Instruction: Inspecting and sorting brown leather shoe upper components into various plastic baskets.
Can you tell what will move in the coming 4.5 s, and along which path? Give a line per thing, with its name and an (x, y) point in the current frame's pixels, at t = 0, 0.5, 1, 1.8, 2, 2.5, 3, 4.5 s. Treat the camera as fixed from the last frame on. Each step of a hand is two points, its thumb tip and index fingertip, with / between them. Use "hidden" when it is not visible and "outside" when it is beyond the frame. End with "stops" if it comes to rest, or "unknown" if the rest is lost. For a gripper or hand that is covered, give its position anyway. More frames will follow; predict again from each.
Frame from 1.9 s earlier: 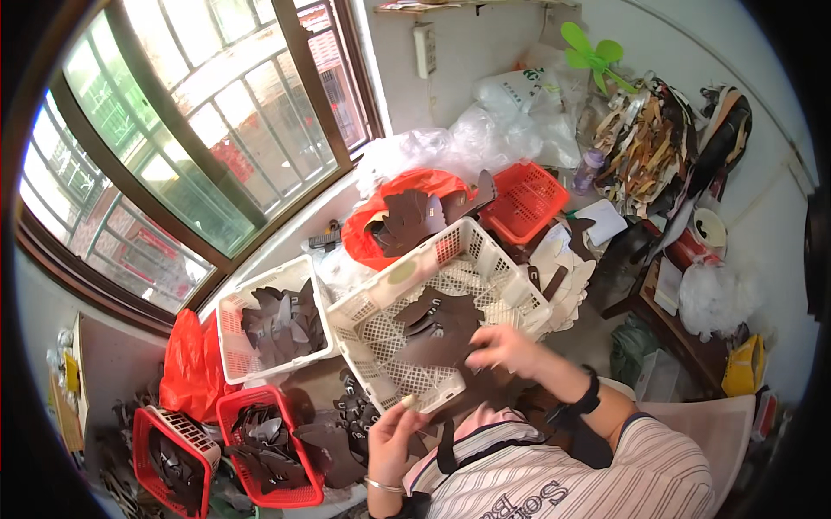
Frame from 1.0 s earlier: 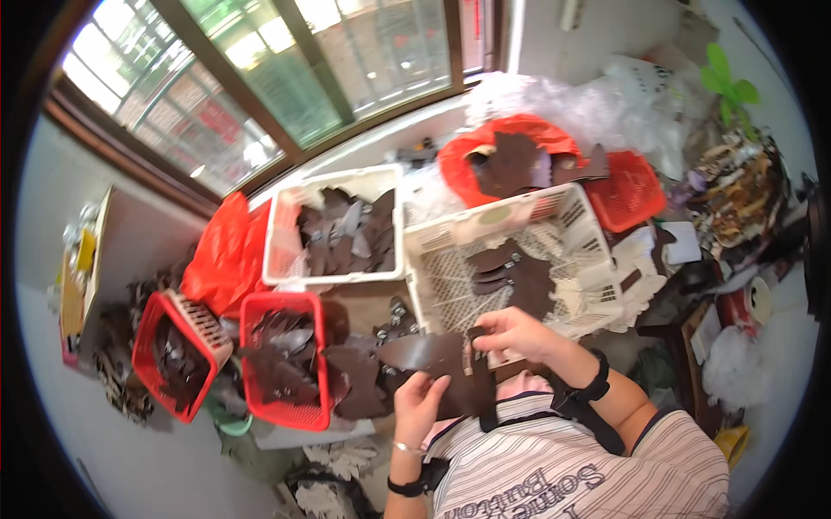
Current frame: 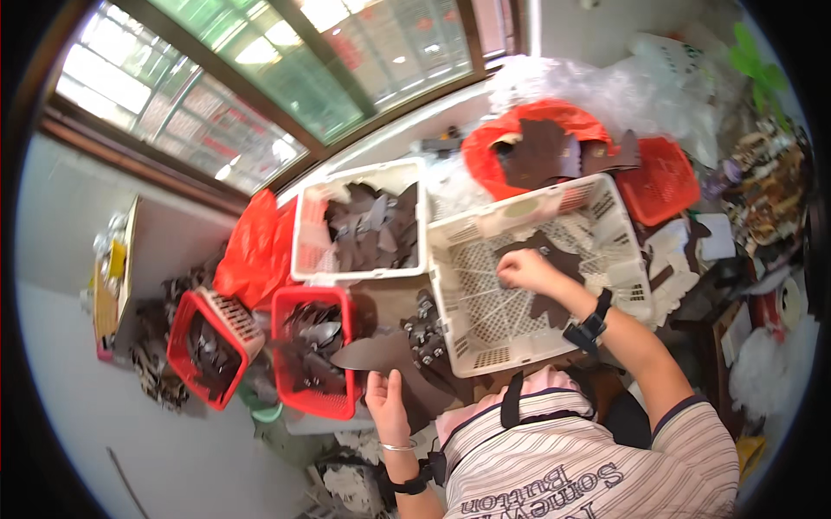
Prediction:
brown leather shoe upper: (396, 366) (352, 428) (357, 397) (407, 406) (416, 406) (433, 412) (458, 443) (474, 480)
brown leather strap with buckle: hidden (423, 330) (422, 401) (461, 428) (467, 425) (466, 434) hidden hidden
left hand: (396, 374)/(393, 366) (369, 425)/(367, 420) (391, 405)/(390, 407) (444, 432)/(440, 429) (451, 432)/(447, 430) (459, 443)/(451, 433) (465, 448)/(454, 443) (466, 478)/(461, 485)
right hand: (502, 275)/(498, 273) (423, 353)/(425, 349) (433, 405)/(422, 393) (469, 416)/(461, 402) (475, 413)/(466, 400) (470, 428)/(466, 412) (484, 458)/(478, 432) (499, 466)/(484, 476)

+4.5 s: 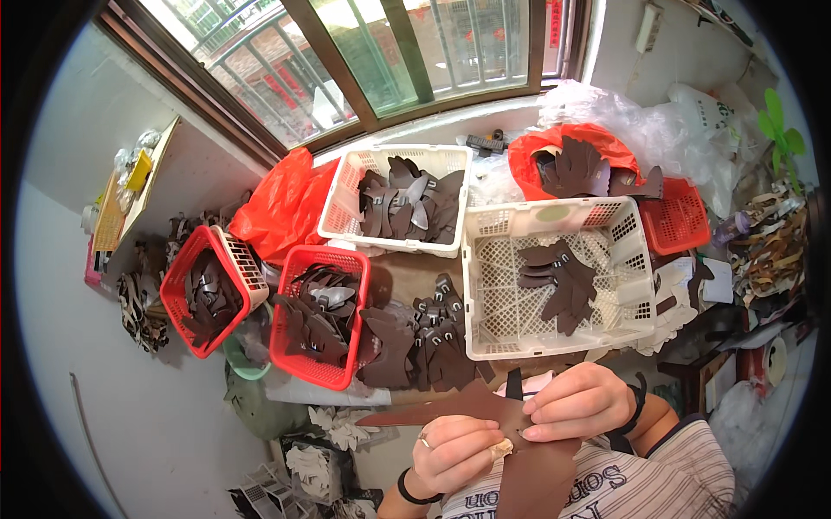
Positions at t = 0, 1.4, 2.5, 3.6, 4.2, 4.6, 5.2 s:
brown leather shoe upper: (517, 435) (675, 291) hidden (671, 291) stops
brown leather shoe upper: hidden hidden (415, 206) (496, 352) (518, 406) (523, 427) (514, 442)
left hand: (495, 442)/(497, 443) (427, 344)/(420, 342) (445, 341)/(430, 329) (495, 355)/(504, 328) (524, 392)/(523, 373) (521, 402)/(523, 383) (505, 410)/(511, 401)
right hand: (541, 421)/(532, 426) (691, 289)/(692, 280) (424, 220)/(419, 195) (522, 354)/(528, 346) (546, 396)/(545, 398) (548, 407)/(548, 407) (546, 421)/(542, 420)

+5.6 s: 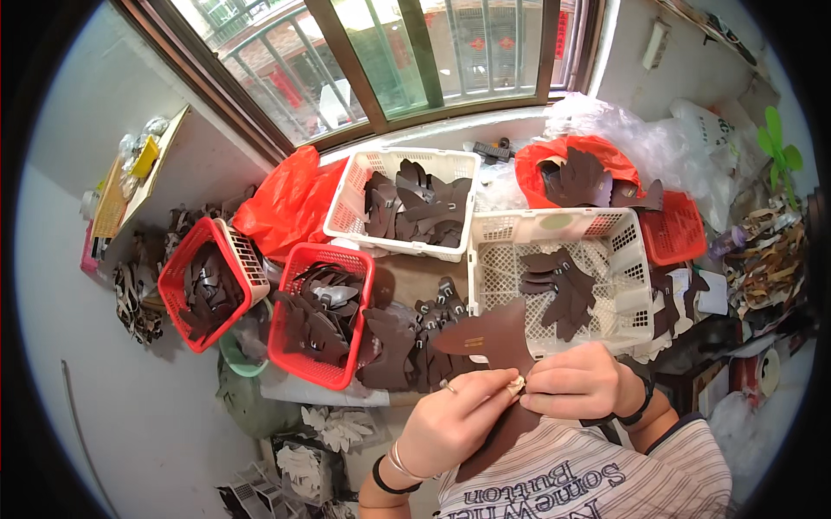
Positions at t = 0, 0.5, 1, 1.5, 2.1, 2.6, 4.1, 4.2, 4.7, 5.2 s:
brown leather shoe upper: (500, 363) (502, 355) (507, 354) (488, 364) (539, 303) (467, 311) (426, 350) (439, 358) (477, 375) (502, 364)
brown leather strap with buckle: hidden hidden hidden (518, 388) (521, 364) (666, 280) hidden hidden hidden hidden
brown leather strap with buckle: hidden hidden hidden hidden hidden hidden (476, 381) (490, 388) (518, 394) (531, 395)
left hand: (501, 406)/(508, 387) (503, 389)/(500, 382) (495, 391)/(491, 382) (498, 385)/(497, 364) (503, 311)/(506, 330) (437, 309)/(443, 322) (440, 375)/(443, 366) (455, 383)/(457, 373) (486, 400)/(483, 388) (504, 395)/(503, 385)
right hand: (538, 399)/(534, 395) (525, 392)/(525, 391) (534, 395)/(537, 399) (518, 369)/(527, 331) (530, 361)/(535, 346) (665, 288)/(663, 282) (489, 393)/(477, 382) (499, 389)/(493, 378) (528, 388)/(526, 378) (542, 387)/(539, 374)

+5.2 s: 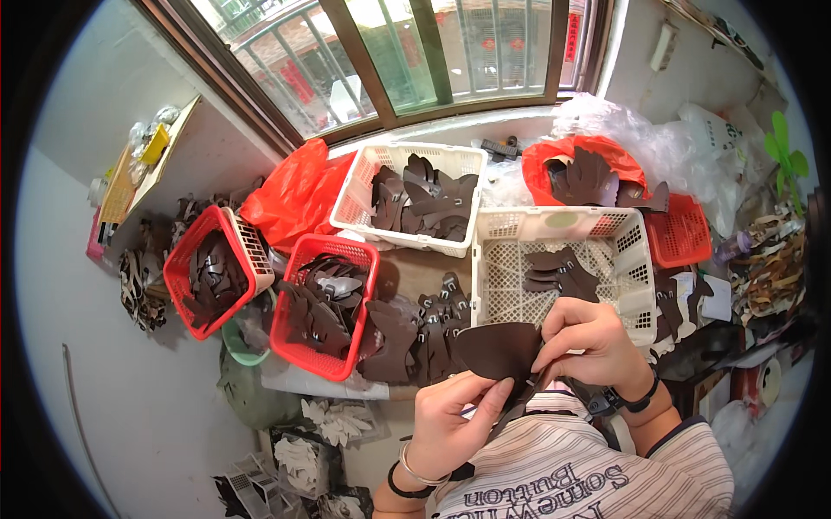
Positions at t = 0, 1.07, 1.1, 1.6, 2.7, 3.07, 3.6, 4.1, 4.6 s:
brown leather shoe upper: (501, 353) (521, 420) (521, 421) (526, 426) (573, 292) (567, 297) (570, 285) stops
brown leather shoe upper: hidden hidden hidden hidden hidden (443, 198) (437, 207) (509, 281) (539, 330)
brown leather strap with buckle: (530, 387) hidden hidden hidden (595, 310) hidden hidden hidden hidden
left hand: (503, 386)/(502, 376) (502, 425)/(509, 405) (497, 421)/(504, 393) (503, 416)/(501, 417) (502, 323)/(496, 300) (451, 213)/(446, 196) (445, 228)/(445, 217) (488, 296)/(510, 280) (536, 375)/(538, 356)
right hand: (542, 379)/(538, 365) (545, 425)/(541, 414) (547, 424)/(541, 414) (539, 406)/(530, 397) (593, 294)/(596, 283) (546, 267)/(550, 256) (496, 246)/(490, 246) (525, 291)/(530, 281) (557, 351)/(557, 339)

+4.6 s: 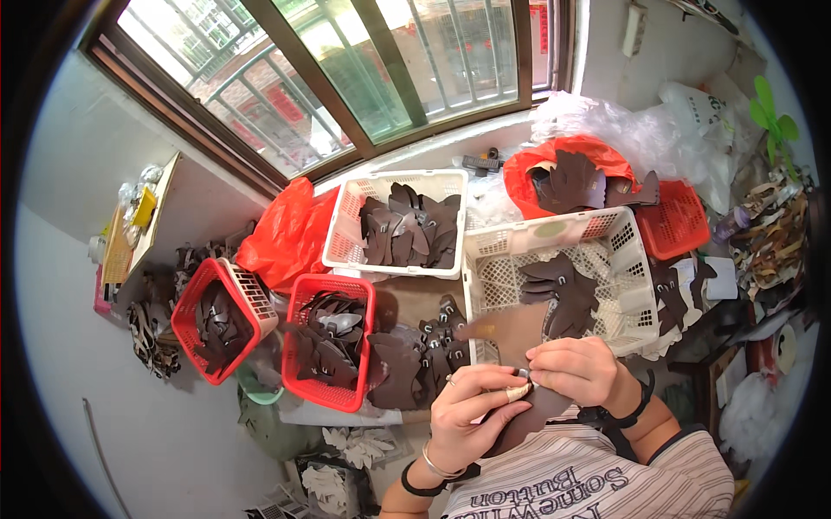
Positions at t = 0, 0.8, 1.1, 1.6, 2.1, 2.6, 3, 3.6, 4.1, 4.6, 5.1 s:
brown leather shoe upper: (522, 363) (509, 427) (476, 366) (479, 356) (548, 390) (532, 371) (507, 354) (400, 314) (368, 369) (334, 370) (357, 371)
white plastic basket full of leather pieces: (397, 224) (397, 224) (397, 224) (397, 224) (397, 224) (397, 224) (397, 224) (397, 224) (402, 226) (386, 200) (487, 268)
brown leather strap with buckle: hidden hidden (518, 398) (517, 381) (523, 389) (530, 398) (535, 405) hidden hidden hidden hidden
left hand: (524, 404)/(523, 388) (508, 419)/(515, 399) (493, 384)/(499, 390) (495, 370)/(496, 388) (529, 407)/(535, 385) (533, 413)/(527, 406) (510, 373)/(511, 376) (389, 311)/(396, 310) (356, 371)/(358, 364) (323, 374)/(325, 365) (337, 379)/(340, 370)
right hand: (542, 379)/(540, 369) (531, 416)/(537, 413) (520, 384)/(539, 340) (517, 380)/(521, 364) (562, 403)/(569, 406) (559, 406)/(567, 412) (549, 391)/(551, 387) (629, 220)/(632, 200) (467, 217)/(467, 213) (506, 204)/(501, 193) (553, 338)/(550, 335)

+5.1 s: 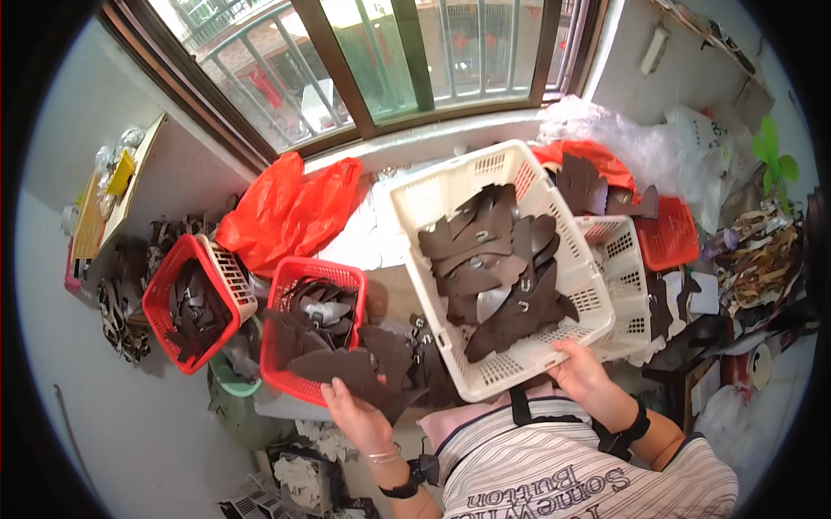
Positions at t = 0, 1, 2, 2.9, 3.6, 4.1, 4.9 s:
brown leather shoe upper: (357, 372) (377, 428) (456, 427) (495, 435) (526, 438) (510, 441) (550, 492)
brown leather strap with buckle: hidden (430, 346) (509, 455) (543, 449) (559, 442) (548, 452) hidden
left hand: (335, 381)/(338, 371) (370, 437)/(365, 422) (466, 449)/(470, 436) (511, 452)/(512, 448) (539, 451)/(542, 444) (525, 459)/(526, 466) (530, 476)/(534, 470)
right hand: (556, 343)/(552, 339) (426, 364)/(432, 341) (518, 453)/(518, 450) (551, 441)/(560, 431) (562, 443)/(572, 428) (555, 446)/(570, 433) (572, 487)/(571, 490)

